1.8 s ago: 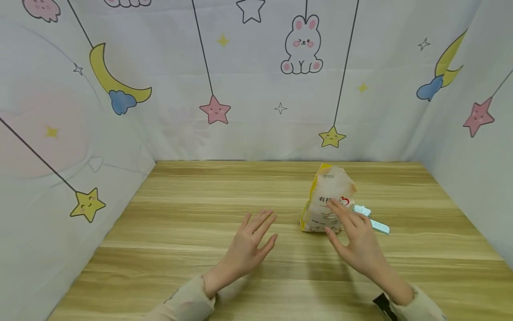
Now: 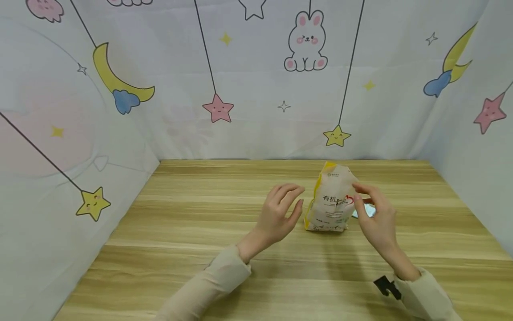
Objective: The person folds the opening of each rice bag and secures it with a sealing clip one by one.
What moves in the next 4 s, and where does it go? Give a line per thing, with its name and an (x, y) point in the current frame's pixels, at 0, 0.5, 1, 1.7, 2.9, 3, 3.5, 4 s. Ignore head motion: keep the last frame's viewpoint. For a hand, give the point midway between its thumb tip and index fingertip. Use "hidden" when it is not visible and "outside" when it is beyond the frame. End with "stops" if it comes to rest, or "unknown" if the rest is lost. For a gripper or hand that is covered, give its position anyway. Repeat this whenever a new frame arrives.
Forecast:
left hand: (299, 194) (313, 180) (326, 166) (334, 159) (346, 164) (347, 165) (351, 169) (353, 169)
right hand: (348, 191) (355, 184) (358, 178) (359, 171) (354, 171) (353, 171) stops

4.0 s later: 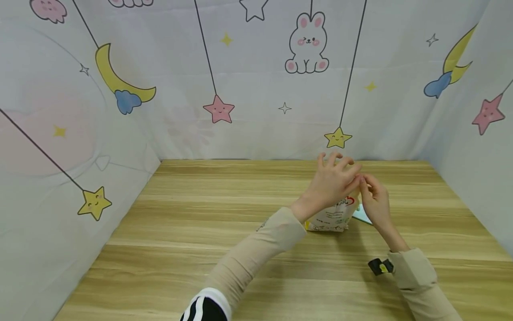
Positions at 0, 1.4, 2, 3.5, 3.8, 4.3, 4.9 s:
left hand: (353, 172) (344, 176) stops

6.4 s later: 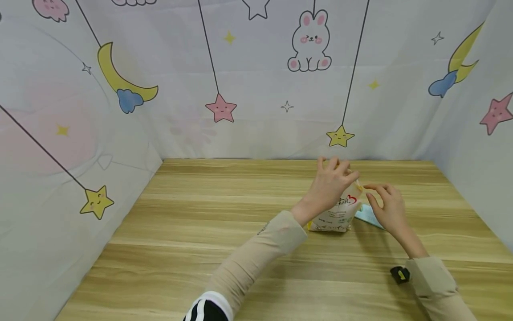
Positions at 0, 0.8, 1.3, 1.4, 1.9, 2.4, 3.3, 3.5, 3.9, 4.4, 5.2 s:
right hand: (360, 191) (360, 198) (357, 204) (357, 205) (357, 210) (358, 211) (363, 212) (364, 213) (366, 215) stops

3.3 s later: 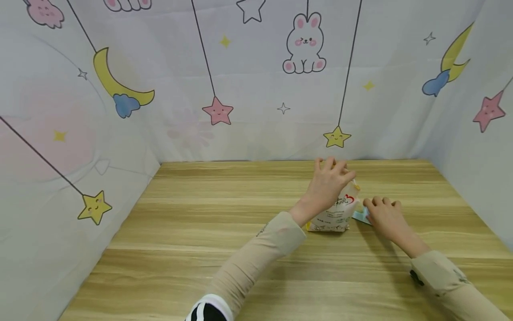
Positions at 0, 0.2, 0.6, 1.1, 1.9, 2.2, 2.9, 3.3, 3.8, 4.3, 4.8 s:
turquoise sealing clip: (362, 216) (363, 217) (364, 218) (366, 219) (368, 220) (369, 219) (374, 217) (379, 210) (383, 202) (383, 195) (380, 187)
right hand: (360, 211) (361, 212) (363, 214) (363, 212) (366, 214) (366, 215) (374, 213) (377, 208) (382, 199) (383, 192) (383, 184)

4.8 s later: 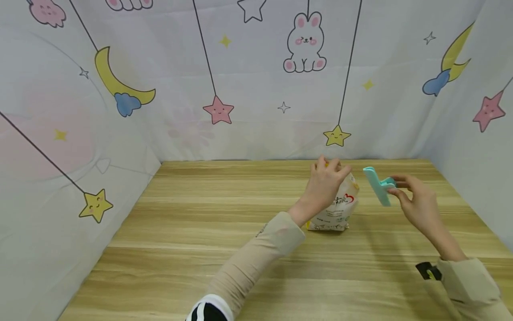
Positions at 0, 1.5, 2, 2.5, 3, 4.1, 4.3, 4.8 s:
turquoise sealing clip: (379, 185) (362, 178) (361, 177) (359, 176) (357, 175) stops
left hand: (336, 172) (339, 171) (338, 171) (338, 170) (336, 168) (335, 161) stops
right hand: (382, 183) (368, 176) (367, 174) (364, 171) (361, 170) stops

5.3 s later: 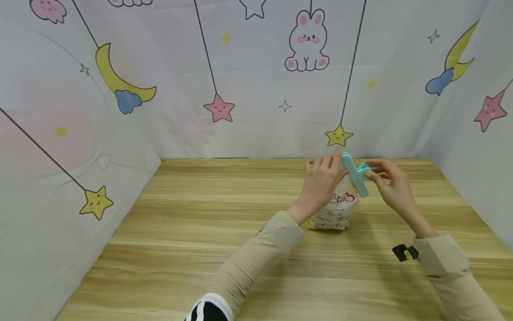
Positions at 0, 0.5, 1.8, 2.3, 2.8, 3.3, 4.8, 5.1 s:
left hand: (339, 161) (342, 160) (347, 161) (350, 165) (344, 169) (347, 169) (341, 170) (344, 166)
right hand: (359, 168) (358, 168) (358, 173) (353, 182) stops

